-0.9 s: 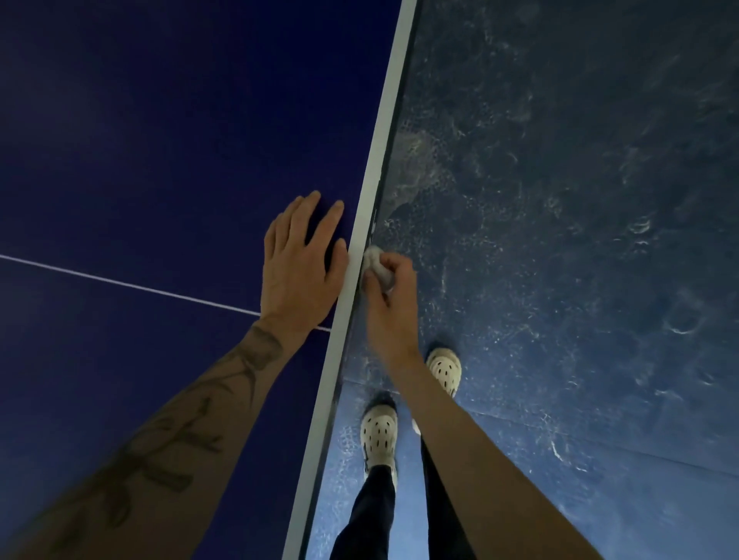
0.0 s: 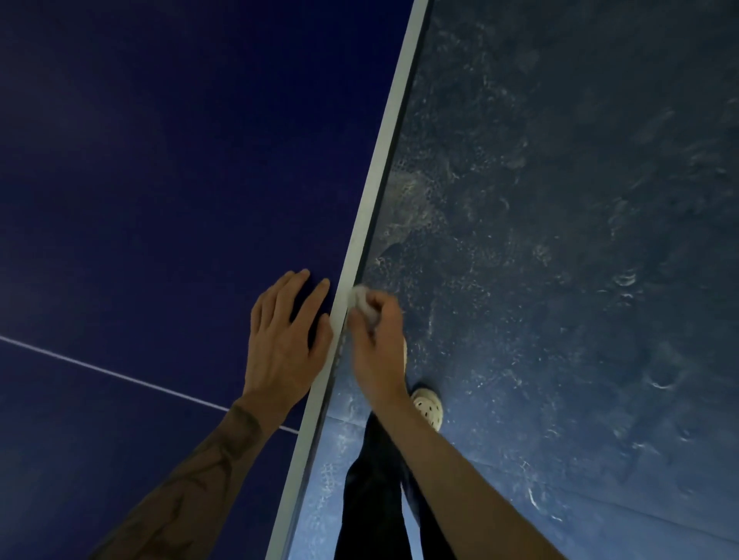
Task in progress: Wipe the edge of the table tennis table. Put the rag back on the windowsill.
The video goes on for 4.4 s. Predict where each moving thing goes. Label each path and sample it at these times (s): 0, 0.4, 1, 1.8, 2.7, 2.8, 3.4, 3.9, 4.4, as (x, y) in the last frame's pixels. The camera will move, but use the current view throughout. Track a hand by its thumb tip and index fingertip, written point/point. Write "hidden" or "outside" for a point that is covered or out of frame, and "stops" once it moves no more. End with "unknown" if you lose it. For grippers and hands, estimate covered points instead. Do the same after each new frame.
small light gray rag: (363, 304) (379, 243) (410, 126) (434, 26) outside outside (352, 75) outside outside
left hand: (320, 312)/(315, 279) (345, 194)/(340, 164) (389, 58)/(384, 31) (396, 33)/(388, 5) outside outside (383, 80)/(348, 81) outside outside
right hand: (353, 311)/(358, 296) (371, 251)/(376, 239) (403, 130)/(407, 120) (429, 28)/(433, 22) outside outside (340, 61)/(345, 60) outside outside

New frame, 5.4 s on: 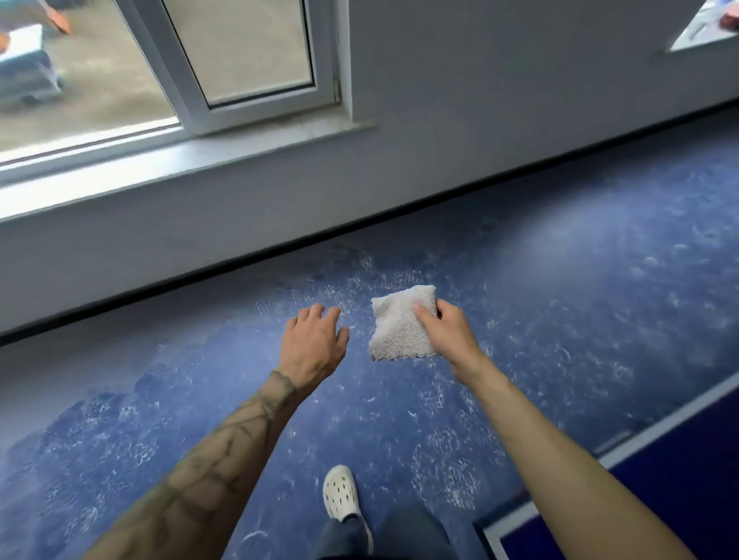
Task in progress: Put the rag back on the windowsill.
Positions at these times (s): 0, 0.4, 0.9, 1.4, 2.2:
small light gray rag: (403, 323) (376, 211) (342, 122) (322, 89) (325, 112)
left hand: (344, 327)/(334, 314) (327, 215)/(317, 215) (298, 123)/(288, 129) (286, 90)/(277, 96) (292, 109)/(286, 115)
right hand: (416, 307)/(415, 316) (385, 196)/(385, 204) (348, 106)/(349, 118) (325, 75)/(327, 86) (332, 101)/(336, 100)

